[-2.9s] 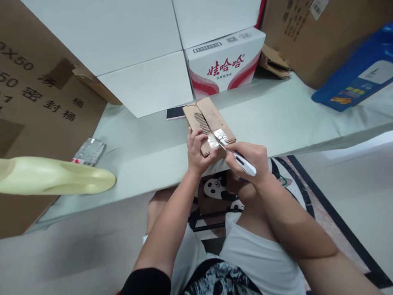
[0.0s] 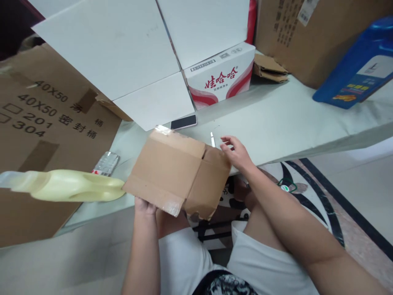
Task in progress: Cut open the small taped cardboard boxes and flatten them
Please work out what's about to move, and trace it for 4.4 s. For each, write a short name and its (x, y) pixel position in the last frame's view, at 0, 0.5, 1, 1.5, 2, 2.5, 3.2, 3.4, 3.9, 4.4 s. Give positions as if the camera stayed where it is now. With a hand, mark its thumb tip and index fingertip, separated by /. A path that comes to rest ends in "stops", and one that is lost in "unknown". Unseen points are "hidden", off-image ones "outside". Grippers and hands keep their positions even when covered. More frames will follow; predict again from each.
small cardboard box with comb print: (179, 174) (191, 165) (229, 114) (271, 58) stops
left hand: (139, 179)/(148, 176) (149, 165)/(159, 162) (177, 168)/(179, 164) (177, 169)/(180, 165) (178, 173)/(181, 166) (164, 177)/(164, 168) stops
right hand: (218, 145)/(218, 143) (223, 169)/(229, 170) unknown

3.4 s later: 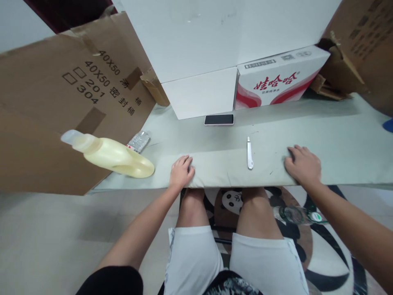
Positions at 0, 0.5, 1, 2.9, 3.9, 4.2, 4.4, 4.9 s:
small plain taped cardboard box: (156, 88) (156, 88) (156, 88) (170, 122) (224, 154) (227, 155) (229, 156) (232, 158)
left hand: (190, 167)/(193, 158) (191, 167)/(192, 159) (191, 166)/(192, 158) (173, 124)/(176, 127) (217, 127)/(216, 124) unknown
right hand: (289, 157)/(289, 149) (287, 156)/(289, 149) (255, 152)/(258, 147) (239, 157)/(240, 148) (243, 157)/(242, 149) (244, 156)/(242, 149) stops

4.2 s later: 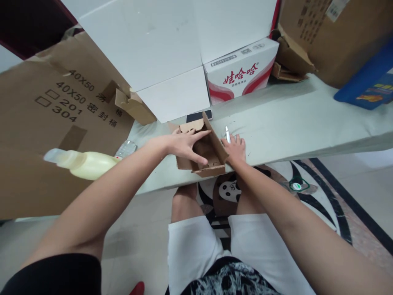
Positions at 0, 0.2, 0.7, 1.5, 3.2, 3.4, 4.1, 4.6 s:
white utility knife: (228, 136) (228, 136) (228, 136) (228, 136) (228, 136) (228, 136) (225, 135) (226, 127)
small plain taped cardboard box: (202, 147) (204, 147) (206, 148) (205, 148) (200, 151) (196, 149) (187, 143) (217, 149)
right hand: (223, 147)/(222, 141) (224, 146)/(223, 140) (225, 145)/(224, 139) (224, 146)/(223, 140) (222, 148)/(222, 142) (222, 148)/(222, 141) (225, 146)/(222, 139) (228, 142)/(220, 133)

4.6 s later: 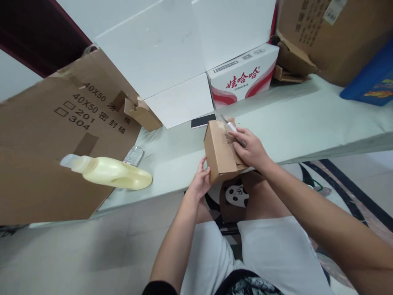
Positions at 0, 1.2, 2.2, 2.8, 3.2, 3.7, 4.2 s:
white utility knife: (232, 127) (247, 156) hidden hidden hidden (231, 138) (234, 133)
small plain taped cardboard box: (223, 151) (217, 150) (216, 139) (216, 139) (216, 139) (214, 140) (205, 141)
left hand: (211, 167)/(206, 157) (215, 161)/(216, 152) (198, 167)/(195, 159) (198, 167)/(195, 159) (199, 145)/(195, 137) (218, 136)/(218, 126) (196, 139)/(186, 130)
right hand: (234, 143)/(226, 134) (245, 165)/(240, 152) (239, 160)/(237, 152) (239, 160)/(237, 151) (232, 149)/(228, 142) (237, 146)/(234, 144) (237, 145)/(234, 143)

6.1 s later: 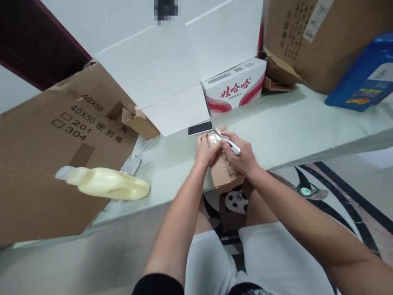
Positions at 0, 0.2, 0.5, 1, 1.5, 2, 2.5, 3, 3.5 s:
white utility knife: (231, 144) (229, 144) (228, 145) (228, 147) (233, 151) (231, 154) (229, 159) (229, 158) (226, 164)
small plain taped cardboard box: (224, 161) (225, 162) (225, 161) (224, 161) (223, 161) (222, 161) (222, 161) (215, 162) (215, 161)
left hand: (221, 142)/(208, 132) (218, 141)/(208, 133) (212, 140)/(207, 133) (212, 140)/(206, 133) (217, 141)/(206, 132) (219, 144)/(207, 134) (217, 141)/(208, 133) (193, 149)/(189, 140) (206, 155)/(207, 145)
right hand: (226, 141)/(222, 135) (224, 144)/(220, 139) (223, 144)/(218, 140) (223, 146)/(220, 143) (227, 149)/(223, 148) (226, 151)/(224, 152) (225, 155)/(222, 155) (226, 154)/(221, 153) (221, 158)/(222, 158)

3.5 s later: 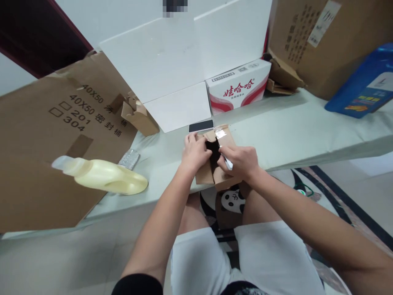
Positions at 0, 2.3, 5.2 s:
white utility knife: (227, 161) (250, 151) (250, 151)
small plain taped cardboard box: (216, 159) (195, 170) hidden
left hand: (207, 152)/(209, 143) (197, 196)/(198, 191) unknown
right hand: (222, 156)/(222, 156) (221, 190)/(223, 165) (261, 179)/(257, 173)

